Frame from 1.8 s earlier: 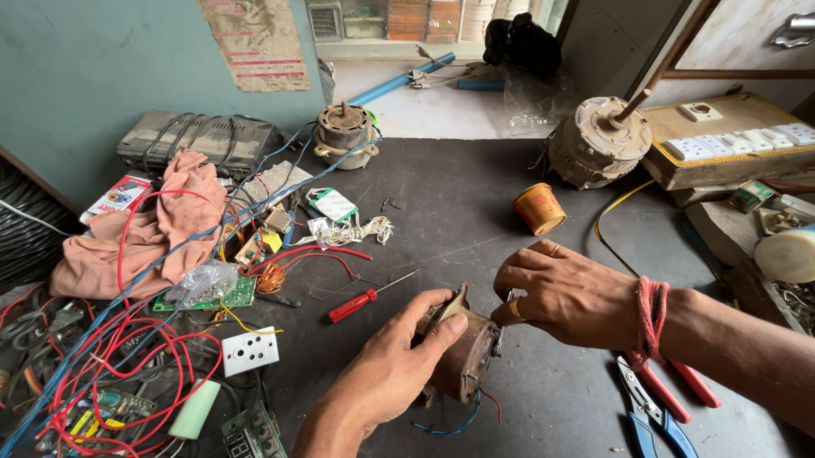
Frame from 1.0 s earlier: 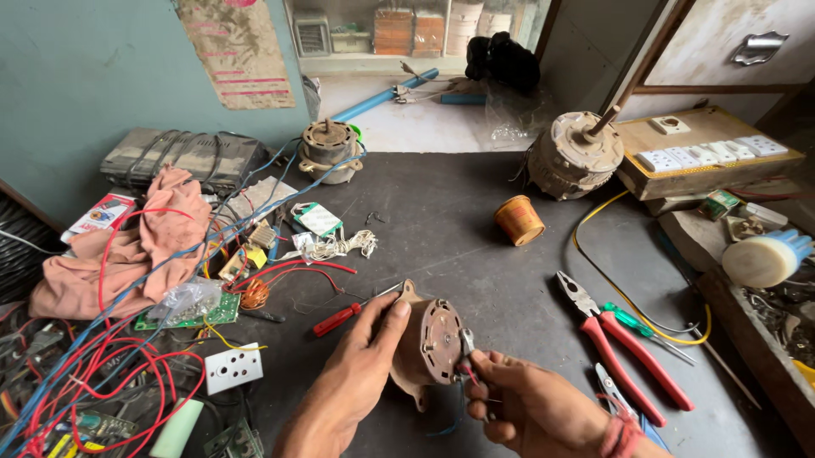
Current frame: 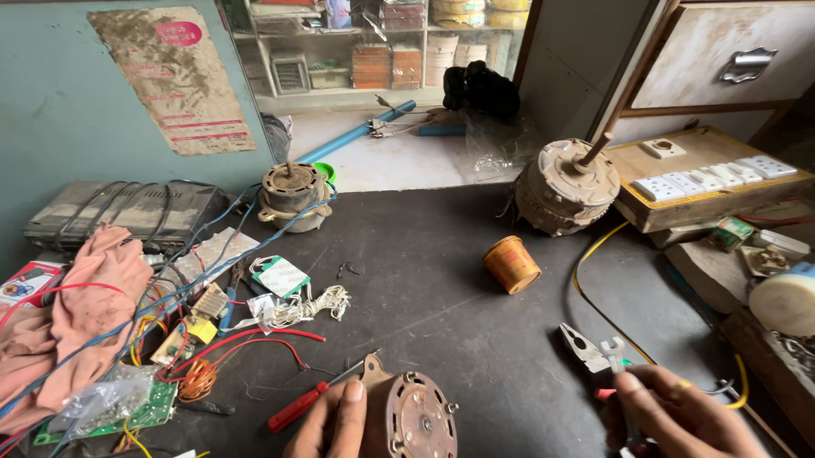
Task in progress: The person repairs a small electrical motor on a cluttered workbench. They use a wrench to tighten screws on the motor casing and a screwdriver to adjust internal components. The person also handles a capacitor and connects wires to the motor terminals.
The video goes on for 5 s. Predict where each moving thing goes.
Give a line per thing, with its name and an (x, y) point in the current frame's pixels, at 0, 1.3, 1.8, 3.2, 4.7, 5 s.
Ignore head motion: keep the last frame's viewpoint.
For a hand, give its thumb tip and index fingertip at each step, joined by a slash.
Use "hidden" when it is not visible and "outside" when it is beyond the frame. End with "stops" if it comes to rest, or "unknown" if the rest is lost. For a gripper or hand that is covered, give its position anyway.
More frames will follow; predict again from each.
small rusty electric motor with red and blue leads: (405, 419) outside outside outside outside outside
small silver open-ended wrench: (623, 394) (471, 425) (491, 442) outside hidden (537, 447)
left hand: (357, 390)/(357, 391) (382, 382)/(381, 395) (381, 382)/(380, 403) (392, 397)/(388, 404) (369, 389)/(373, 410) (422, 425)/(376, 411)
right hand: (626, 383)/(618, 385) (472, 446)/(460, 431) outside/(469, 449) outside unknown

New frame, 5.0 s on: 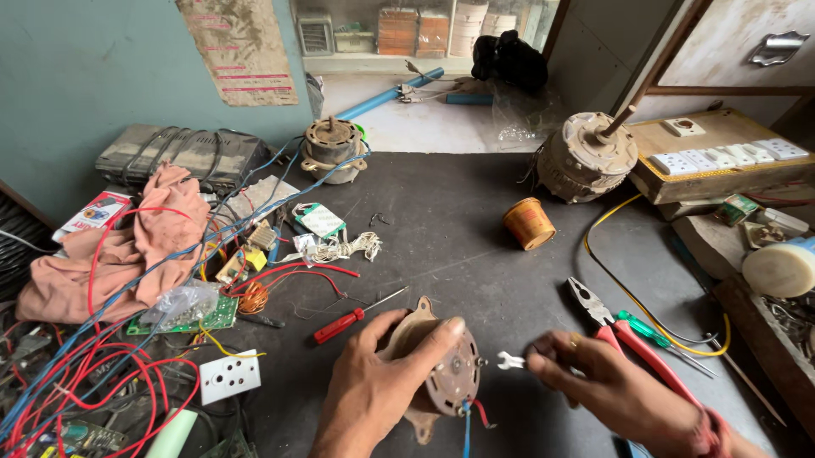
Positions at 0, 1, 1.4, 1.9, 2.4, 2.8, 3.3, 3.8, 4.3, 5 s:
small silver open-ended wrench: (541, 366) (488, 329) (505, 402) (551, 359) (482, 336) (470, 341) (498, 357) (489, 413) (551, 372) (477, 345)
left hand: (453, 328)/(409, 326) (450, 327)/(417, 324) (457, 331)/(422, 323) (453, 338)/(414, 317) (457, 334)/(423, 325) (457, 337)/(431, 326) (464, 342)/(422, 319) (459, 338)/(418, 316) (452, 338)/(418, 318) (461, 341)/(423, 320)
right hand: (537, 371)/(544, 376) (486, 345)/(483, 335) (504, 389)/(503, 405) (547, 372)/(536, 359) (505, 339)/(463, 344) (499, 366)/(490, 359) (503, 365)/(486, 353) (494, 393)/(490, 414) (548, 390)/(538, 379) (496, 361)/(491, 354)

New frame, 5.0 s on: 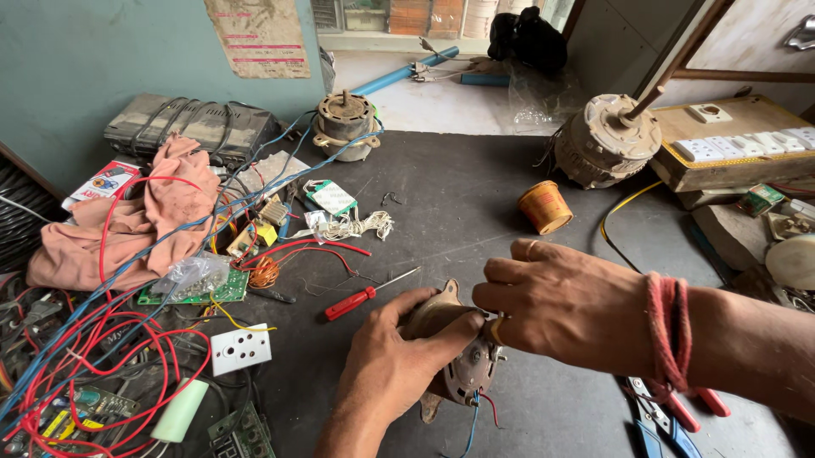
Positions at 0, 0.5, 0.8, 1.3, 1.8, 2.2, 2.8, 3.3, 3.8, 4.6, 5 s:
small rusty electric motor with red and blue leads: (452, 349) (450, 342) (457, 348) (449, 350) (456, 352) (456, 352) (447, 342) (461, 338) stops
small silver open-ended wrench: (494, 322) (533, 348) (507, 390) (566, 352) (506, 334) (535, 351) (581, 373) (569, 356) (573, 434) (535, 379) (530, 357)
left hand: (479, 317)/(437, 296) (472, 314)/(438, 298) (478, 311)/(434, 295) (475, 317)/(436, 299) (484, 323)/(440, 301) (482, 320)/(444, 298) (470, 300)/(428, 295) (502, 309)/(430, 290) (518, 315)/(439, 285) (508, 312)/(449, 301) (504, 311)/(447, 301)
right hand: (513, 338)/(508, 331) (517, 352)/(515, 361) (505, 373)/(506, 394) (564, 374)/(555, 358) (511, 348)/(506, 327) (521, 353)/(520, 356) (551, 387)/(581, 363) (543, 371)/(544, 365) (571, 430)/(586, 419) (524, 391)/(526, 380) (538, 336)/(536, 355)

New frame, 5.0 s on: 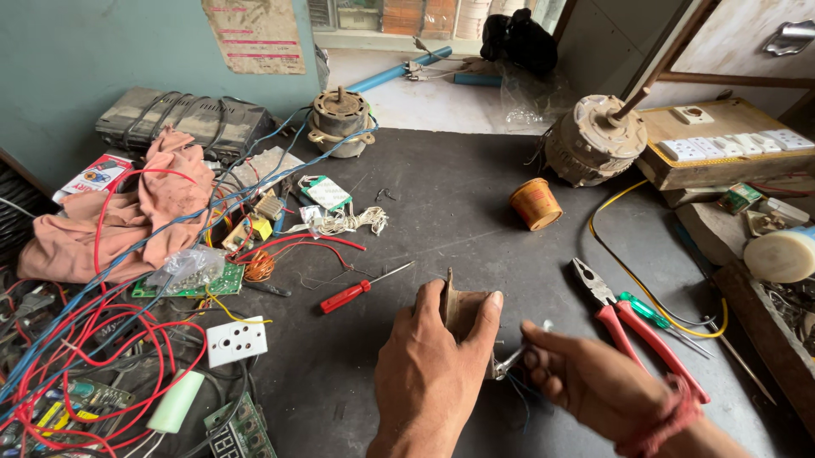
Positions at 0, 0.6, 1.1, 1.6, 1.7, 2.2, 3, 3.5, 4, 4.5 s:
small silver open-ended wrench: (522, 350) (534, 388) (509, 406) (518, 342) (530, 351) (528, 445) (523, 405) (517, 400) (511, 331) (515, 346)
right hand: (530, 330)/(528, 347) (537, 379)/(551, 392) (484, 403)/(485, 398) (519, 296)/(522, 318) (535, 318)/(545, 345) (548, 417)/(563, 428) (539, 421)/(537, 410) (516, 413)/(513, 386) (512, 308)/(513, 332) (524, 328)/(521, 342)

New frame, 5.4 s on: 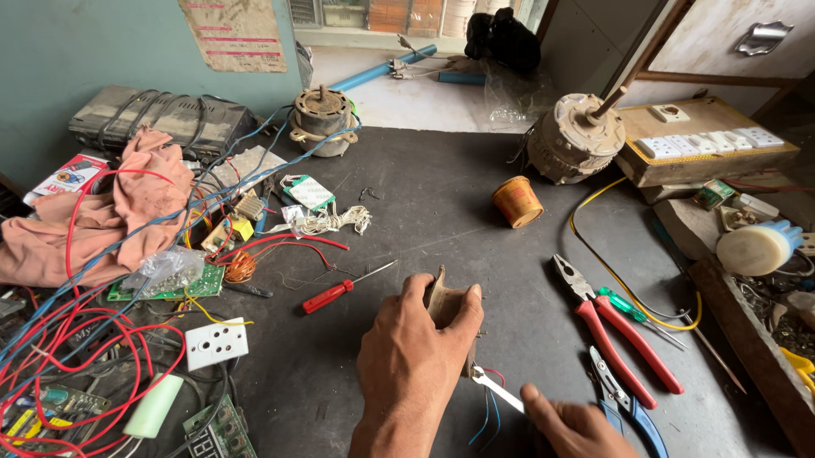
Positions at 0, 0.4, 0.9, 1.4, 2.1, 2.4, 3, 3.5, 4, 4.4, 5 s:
small rusty electric motor with red and blue leads: (446, 327) (445, 326) (438, 327) (456, 323) (456, 312) (461, 325) (436, 316) stops
small silver open-ended wrench: (512, 399) (563, 354) (503, 300) stops
left hand: (479, 294)/(426, 284) (480, 298)/(419, 283) (399, 310)/(391, 299) (413, 352)/(409, 345) (439, 290)/(408, 260) (455, 325)/(400, 348) (463, 299)/(404, 279) stops
right hand: (537, 386)/(545, 414) (597, 383)/(596, 372) (499, 341)/(513, 291) (492, 320)/(491, 308) (499, 313)/(495, 295) (507, 308)/(491, 281) (499, 346)/(499, 331) (494, 334)/(490, 323) (547, 286)/(534, 365) (495, 322)/(500, 348) (548, 286)/(538, 361)

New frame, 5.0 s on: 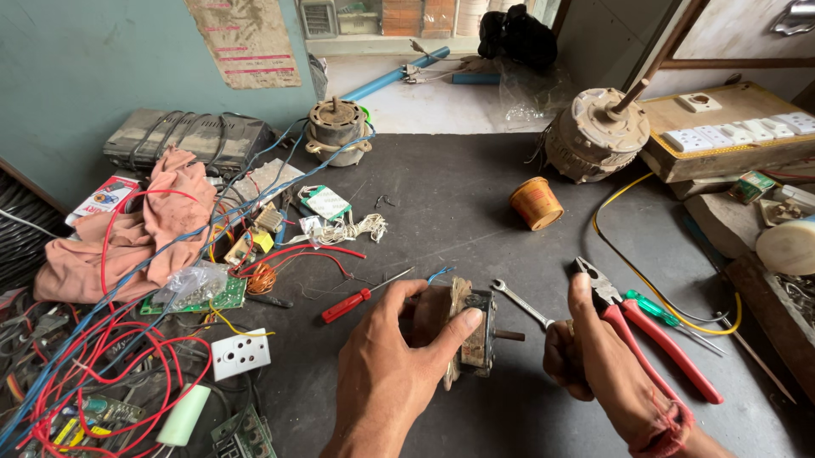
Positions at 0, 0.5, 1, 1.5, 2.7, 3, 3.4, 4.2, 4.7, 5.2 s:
left hand: (480, 311)/(422, 291) (479, 313)/(423, 288) (478, 315)/(423, 283) (478, 317)/(424, 285) (479, 312)/(423, 283) (479, 314)/(422, 287) (475, 314)/(424, 281) (474, 322)/(425, 297) (469, 331)/(422, 296) (473, 330)/(428, 301)
right hand: (570, 289)/(562, 367) (514, 354)/(508, 329) (565, 305)/(554, 356) (518, 360)/(520, 342) (528, 321)/(527, 353) (505, 350)/(500, 333) (516, 359)/(510, 336) (513, 355)/(505, 345) (528, 355)/(514, 356) (517, 358)/(510, 358)

